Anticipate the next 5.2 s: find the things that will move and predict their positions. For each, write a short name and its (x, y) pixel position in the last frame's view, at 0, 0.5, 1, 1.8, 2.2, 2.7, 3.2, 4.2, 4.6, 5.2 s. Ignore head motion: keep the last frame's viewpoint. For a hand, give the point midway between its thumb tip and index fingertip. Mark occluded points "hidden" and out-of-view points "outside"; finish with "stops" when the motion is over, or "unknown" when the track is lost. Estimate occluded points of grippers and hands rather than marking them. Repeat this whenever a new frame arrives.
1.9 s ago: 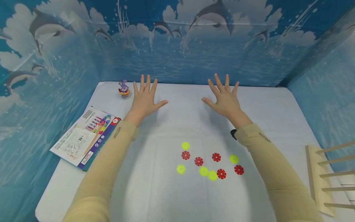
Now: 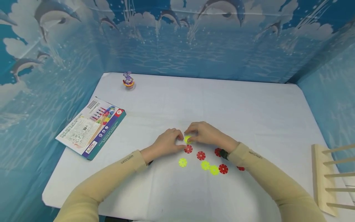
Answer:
red snowflake disc: (188, 149) (188, 149) (189, 149) (173, 130) (163, 114) (162, 111) (161, 112) (162, 113) (163, 111) (163, 110)
yellow snowflake disc: (187, 139) (188, 139) (189, 138) (185, 135) (174, 115) (171, 110) stops
left hand: (190, 144) (191, 148) (193, 151) (177, 129) (168, 112) (167, 109) (166, 111) (170, 110) stops
right hand: (192, 138) (192, 140) (193, 141) (191, 133) (180, 114) (176, 109) (176, 110) (176, 111) (178, 110) (202, 126)

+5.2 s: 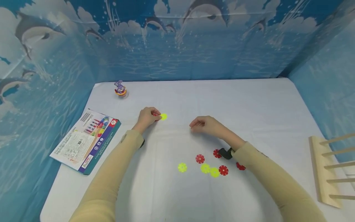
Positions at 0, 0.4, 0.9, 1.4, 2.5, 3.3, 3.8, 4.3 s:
red snowflake disc: (200, 159) (200, 159) (198, 161) (197, 161) (189, 138) (172, 114) (172, 115) (171, 117)
right hand: (197, 128) (206, 153) (202, 159) (203, 161) (195, 137) (178, 113) (178, 114) (179, 116)

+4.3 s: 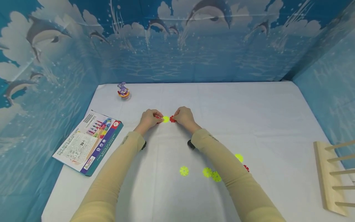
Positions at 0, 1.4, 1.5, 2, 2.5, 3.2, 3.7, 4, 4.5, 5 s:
yellow snowflake disc: (207, 173) (207, 173) (207, 173) (207, 173) (207, 173) (207, 173) (206, 173) (206, 173) (207, 172) (198, 145)
left hand: (168, 118) (174, 118) stops
right hand: (180, 118) (180, 119) (180, 118) (180, 118) (195, 138) (209, 173) (210, 176) (210, 176) (211, 173) (203, 145)

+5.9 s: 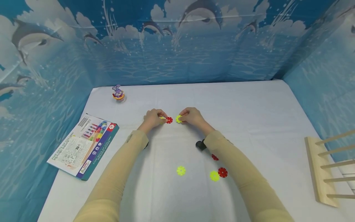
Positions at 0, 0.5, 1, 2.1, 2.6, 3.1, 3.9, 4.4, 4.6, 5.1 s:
left hand: (172, 120) (172, 119) (172, 119) (172, 119) (178, 118) stops
right hand: (185, 117) (184, 118) (184, 118) (184, 118) (184, 118) (184, 118) (191, 118) (215, 140) (219, 147) (221, 154)

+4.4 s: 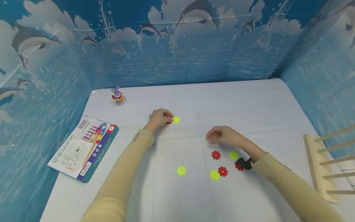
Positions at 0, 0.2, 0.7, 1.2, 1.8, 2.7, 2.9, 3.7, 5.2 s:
red snowflake disc: (216, 155) (216, 155) (216, 155) (216, 155) (216, 155) (210, 147) (204, 138) (185, 118) (184, 118)
right hand: (214, 139) (218, 146) (220, 153) (221, 155) (221, 157) (216, 146) (209, 137) (191, 116) (190, 117)

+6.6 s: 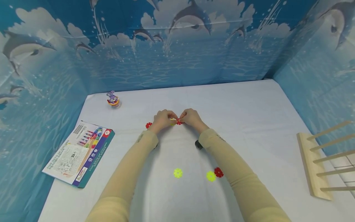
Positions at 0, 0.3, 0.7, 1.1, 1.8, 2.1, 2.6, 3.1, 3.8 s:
right hand: (186, 120) (186, 120) (187, 119) (194, 123) (211, 162) (213, 173) (215, 178) (217, 178) (214, 173)

